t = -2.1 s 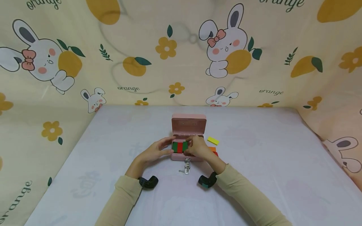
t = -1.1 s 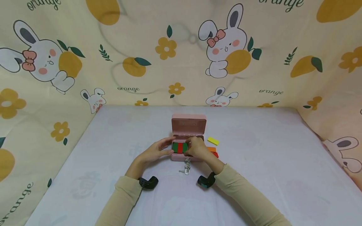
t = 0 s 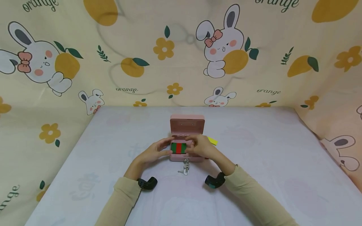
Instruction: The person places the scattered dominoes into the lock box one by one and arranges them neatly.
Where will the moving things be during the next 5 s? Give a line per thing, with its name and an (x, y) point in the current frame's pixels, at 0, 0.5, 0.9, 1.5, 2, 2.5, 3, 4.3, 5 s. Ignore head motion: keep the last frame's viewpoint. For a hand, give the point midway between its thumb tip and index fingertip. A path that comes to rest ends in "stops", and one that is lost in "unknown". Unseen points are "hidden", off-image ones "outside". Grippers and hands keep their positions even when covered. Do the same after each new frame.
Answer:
right hand: (188, 146) (195, 144) (202, 142) (209, 144) (212, 142) (214, 142) stops

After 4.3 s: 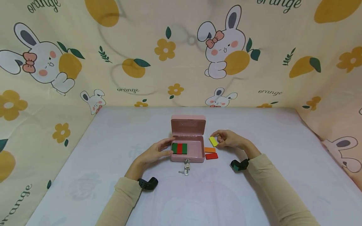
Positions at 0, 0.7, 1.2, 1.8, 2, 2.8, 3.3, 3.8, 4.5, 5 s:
yellow domino: (214, 141) (213, 140) (212, 139) (211, 138) (209, 139) (203, 144) (197, 146) (194, 146) (190, 148) (190, 148)
right hand: (217, 142) (217, 141) (216, 140) (215, 140) (214, 140) (207, 145) (201, 147) (198, 147) (194, 149) (193, 149)

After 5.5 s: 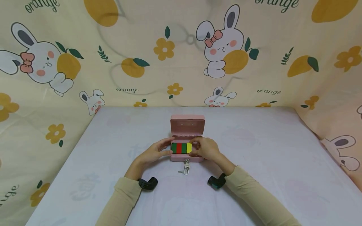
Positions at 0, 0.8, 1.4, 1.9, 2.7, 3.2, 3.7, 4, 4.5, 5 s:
orange domino: (209, 149) (209, 149) (209, 149) (209, 149) (209, 149) (209, 149) (209, 149) (211, 151) (215, 153) (215, 154)
right hand: (192, 149) (192, 149) (191, 149) (195, 147) (202, 145) (210, 148) (213, 153) (215, 154) (218, 156) (220, 153)

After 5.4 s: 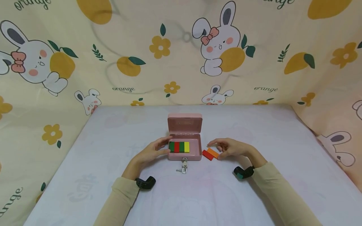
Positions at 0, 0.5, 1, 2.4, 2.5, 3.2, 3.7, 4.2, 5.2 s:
orange domino: (213, 153) (213, 153) (213, 153) (213, 150) (213, 149) (211, 146) (210, 144) (205, 142) (196, 143)
right hand: (216, 152) (216, 153) (216, 153) (216, 151) (216, 151) (215, 148) (214, 145) (209, 144) (199, 144)

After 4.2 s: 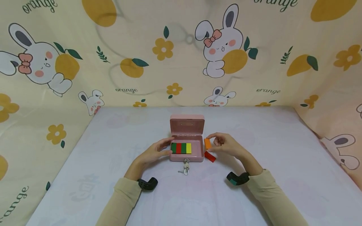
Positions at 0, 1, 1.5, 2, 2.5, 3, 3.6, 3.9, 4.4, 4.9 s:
orange domino: (208, 144) (198, 145) (196, 146) stops
right hand: (211, 145) (201, 145) (199, 147) (197, 148) (196, 148) (196, 149) (196, 149) (196, 148) (198, 146) (201, 143)

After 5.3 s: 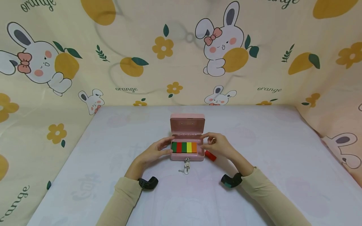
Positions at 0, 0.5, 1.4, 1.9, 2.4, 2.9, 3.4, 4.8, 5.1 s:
right hand: (204, 143) (207, 148) (213, 152) (214, 154) stops

